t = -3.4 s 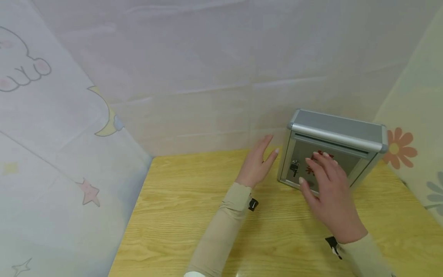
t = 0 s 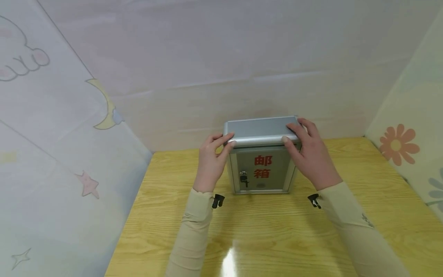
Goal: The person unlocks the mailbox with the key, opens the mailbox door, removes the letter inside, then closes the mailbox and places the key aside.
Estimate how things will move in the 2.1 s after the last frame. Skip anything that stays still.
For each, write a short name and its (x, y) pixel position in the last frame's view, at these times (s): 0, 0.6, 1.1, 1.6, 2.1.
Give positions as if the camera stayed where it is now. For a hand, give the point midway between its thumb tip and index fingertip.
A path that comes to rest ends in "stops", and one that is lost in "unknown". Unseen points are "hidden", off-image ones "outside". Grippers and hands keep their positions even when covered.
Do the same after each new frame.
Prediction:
left hand: (239, 139) (235, 128) stops

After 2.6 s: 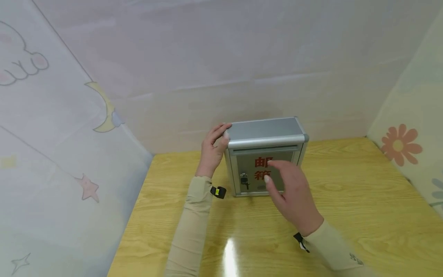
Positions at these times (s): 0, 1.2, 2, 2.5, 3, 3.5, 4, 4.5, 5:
black-headed keys on a ring: (244, 181) (244, 180) (245, 180) (245, 180) (244, 178) (245, 178) (245, 179) (247, 185) (251, 192)
right hand: (273, 171) (249, 185) (248, 184) (248, 186) (249, 187) (247, 179) (247, 182) (249, 188) (254, 195)

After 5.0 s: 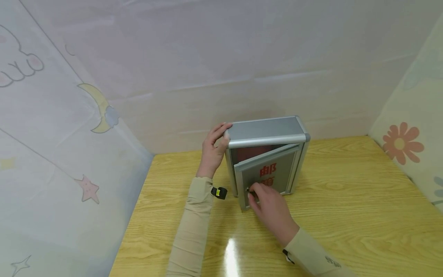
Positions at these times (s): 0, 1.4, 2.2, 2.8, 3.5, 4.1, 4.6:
black-headed keys on a ring: (252, 192) (264, 204) hidden hidden (269, 210) hidden hidden
right hand: (254, 196) (263, 204) (258, 181) (251, 177) (264, 191) (307, 204) (341, 194)

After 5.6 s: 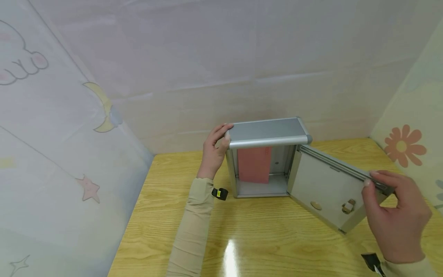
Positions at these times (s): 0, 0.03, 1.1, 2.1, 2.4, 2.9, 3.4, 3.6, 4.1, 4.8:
right hand: (380, 178) (380, 178) (351, 182) (283, 179) (275, 177) (270, 173) (271, 170) (270, 168) (268, 169) (263, 175)

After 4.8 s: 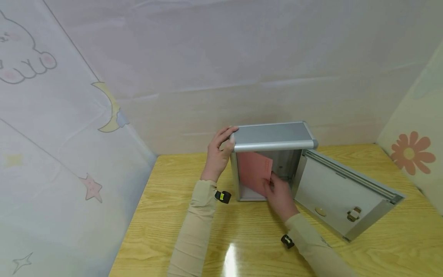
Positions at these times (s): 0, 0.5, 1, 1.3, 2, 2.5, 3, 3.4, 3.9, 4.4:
pink envelope: (255, 172) (268, 177) (275, 188) (274, 199) (279, 226) (275, 231) (276, 233) (275, 231) (273, 222) (273, 222)
right hand: (267, 178) (282, 187) (294, 202) (289, 206) (281, 232) (276, 242) (277, 247) (276, 242) (274, 233) (274, 232)

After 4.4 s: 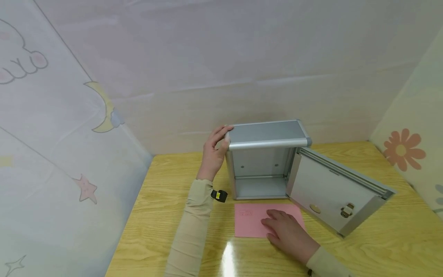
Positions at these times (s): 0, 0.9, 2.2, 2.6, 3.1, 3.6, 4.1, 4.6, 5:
right hand: (270, 230) (285, 205) (344, 192) (332, 202) (305, 201) (269, 185) (260, 169) (255, 160) (254, 158)

